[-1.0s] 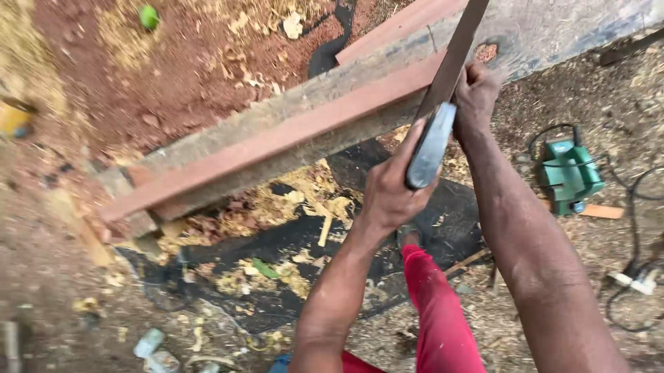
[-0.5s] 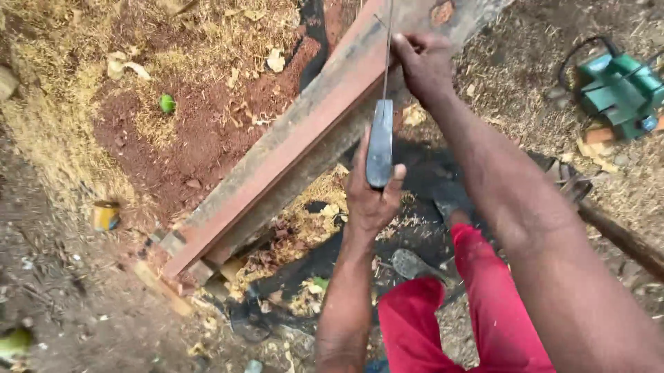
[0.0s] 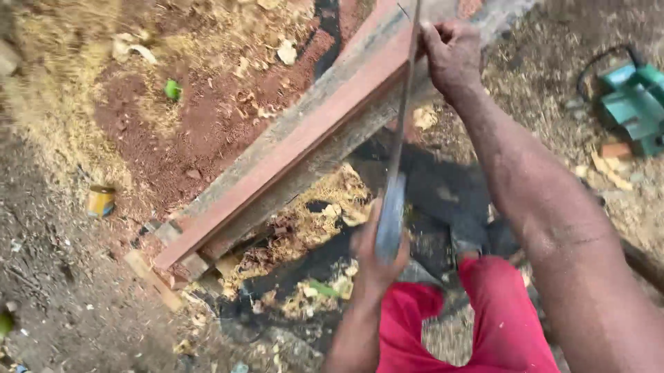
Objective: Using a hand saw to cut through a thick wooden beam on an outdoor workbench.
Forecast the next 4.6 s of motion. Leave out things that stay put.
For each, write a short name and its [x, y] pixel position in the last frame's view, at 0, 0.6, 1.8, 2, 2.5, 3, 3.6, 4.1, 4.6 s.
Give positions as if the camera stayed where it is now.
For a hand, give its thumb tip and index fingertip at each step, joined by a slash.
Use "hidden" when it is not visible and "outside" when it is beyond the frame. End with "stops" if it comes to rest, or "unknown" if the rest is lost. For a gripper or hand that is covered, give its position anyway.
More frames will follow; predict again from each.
hand saw with gray handle: [399, 140] [422, 107] [404, 125] [401, 136] [395, 143] [387, 227] [386, 208] [391, 134] [391, 181]
left hand: [401, 230]/[377, 198] [434, 174]/[405, 109] [420, 183]/[386, 143] [412, 198]/[380, 168] [411, 217]/[380, 178] [383, 314]/[362, 292] [394, 287]/[366, 262] [413, 191]/[378, 157] [398, 255]/[371, 229]
right hand: [424, 27]/[419, 43] [425, 22]/[420, 43] [428, 15]/[423, 27] [431, 9]/[429, 26] outside/[434, 13] [431, 11]/[430, 32] [434, 7]/[433, 21] [435, 6]/[435, 22] [428, 17]/[425, 35]

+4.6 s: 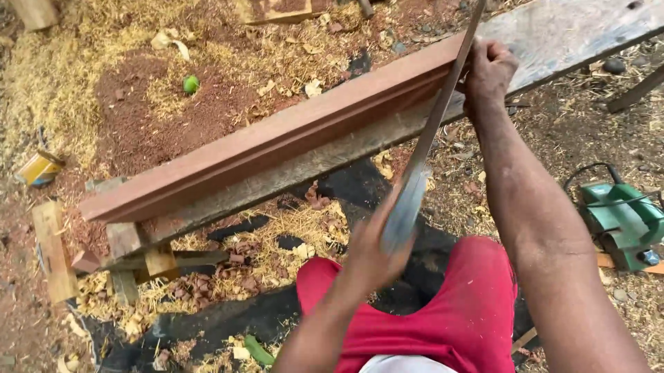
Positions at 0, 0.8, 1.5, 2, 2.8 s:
hand saw with gray handle: [432, 130] [435, 95] [424, 117] [391, 209] [395, 205]
left hand: [412, 236]/[395, 184] [418, 177]/[402, 132] [404, 217]/[386, 169] [365, 319]/[344, 279] [373, 313]/[352, 272]

